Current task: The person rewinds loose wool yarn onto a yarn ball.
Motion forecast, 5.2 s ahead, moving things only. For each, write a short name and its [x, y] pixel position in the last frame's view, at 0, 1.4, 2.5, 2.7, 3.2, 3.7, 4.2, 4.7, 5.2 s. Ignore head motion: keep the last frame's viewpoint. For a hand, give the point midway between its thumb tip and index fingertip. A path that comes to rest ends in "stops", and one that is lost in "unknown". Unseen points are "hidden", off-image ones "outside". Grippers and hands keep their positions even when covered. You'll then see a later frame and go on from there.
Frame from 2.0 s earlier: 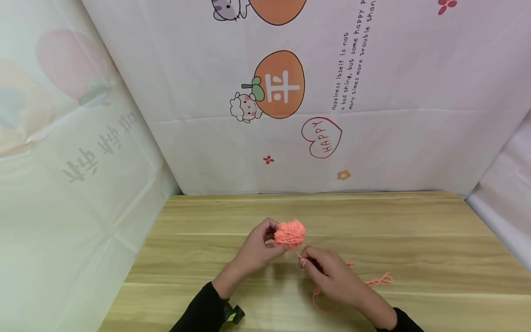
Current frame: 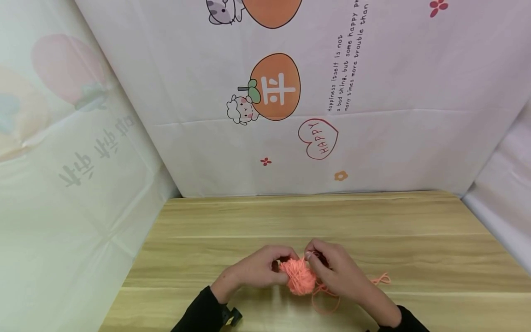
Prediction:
coral yarn ball: [300, 276] [296, 257] [288, 237] [290, 241] [292, 249] [292, 261] [297, 277] [300, 280] [300, 274]
left hand: [298, 274] [297, 257] [289, 241] [290, 244] [293, 251] [293, 260] [297, 272] stops

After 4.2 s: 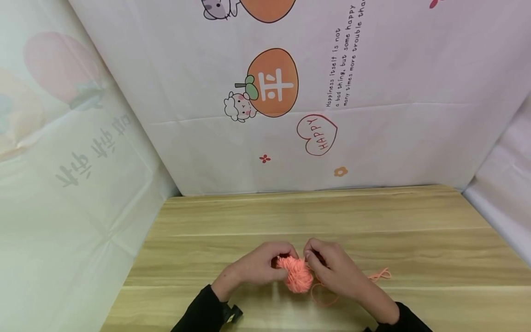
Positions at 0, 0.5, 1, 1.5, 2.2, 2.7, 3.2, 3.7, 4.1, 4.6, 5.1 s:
coral yarn ball: [297, 275] [300, 278] [300, 271] [296, 260] [292, 237] [292, 243] [294, 257] [298, 272] [301, 275] [298, 263] [293, 241]
left hand: [297, 270] [299, 274] [299, 270] [295, 261] [293, 242] [292, 247] [294, 258] [300, 269] [300, 272] [299, 264] [296, 246]

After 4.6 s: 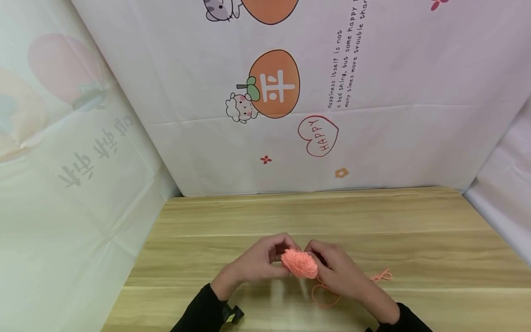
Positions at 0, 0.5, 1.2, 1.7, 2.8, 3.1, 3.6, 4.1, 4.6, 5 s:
coral yarn ball: [300, 264] [295, 242] [291, 242] [292, 250] [303, 273] [303, 270] [300, 258] [293, 240] [291, 239] [293, 245]
left hand: [301, 265] [298, 247] [290, 248] [295, 254] [302, 271] [302, 269] [299, 260] [296, 246] [292, 247] [295, 251]

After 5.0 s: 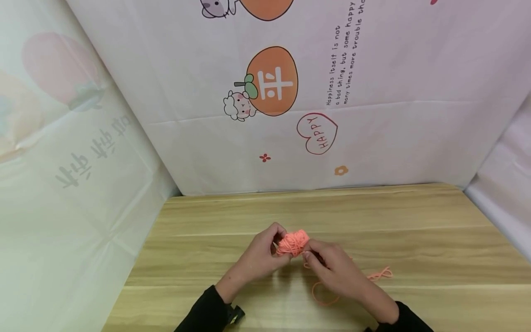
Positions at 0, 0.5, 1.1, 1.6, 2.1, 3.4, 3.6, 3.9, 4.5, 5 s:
coral yarn ball: [293, 243] [294, 250] [297, 258] [299, 266] [298, 256] [293, 243] [293, 247] [293, 253] [301, 273] [301, 272]
left hand: [294, 249] [297, 253] [297, 258] [300, 265] [299, 258] [298, 248] [299, 253] [300, 262] [304, 278] [307, 273]

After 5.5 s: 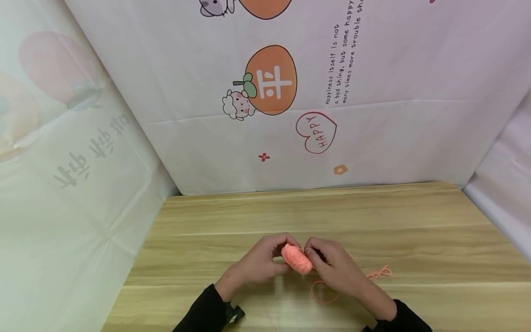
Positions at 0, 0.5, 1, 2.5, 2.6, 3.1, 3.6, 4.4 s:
coral yarn ball: [297, 259] [294, 252] [289, 243] [291, 242] [291, 243] [292, 249] [296, 257] [305, 272]
left hand: [304, 260] [302, 256] [298, 249] [297, 248] [297, 250] [298, 256] [302, 264] [309, 278]

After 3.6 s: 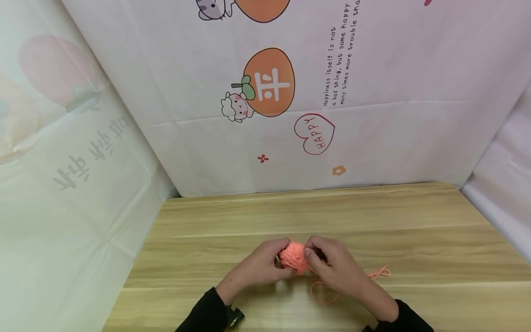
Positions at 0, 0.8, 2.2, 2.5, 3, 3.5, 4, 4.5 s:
coral yarn ball: [295, 257] [304, 272] [293, 242] [287, 235] [287, 233] [293, 241] [296, 245] [297, 253]
left hand: [301, 265] [308, 278] [300, 245] [295, 239] [291, 237] [297, 245] [299, 247] [301, 254]

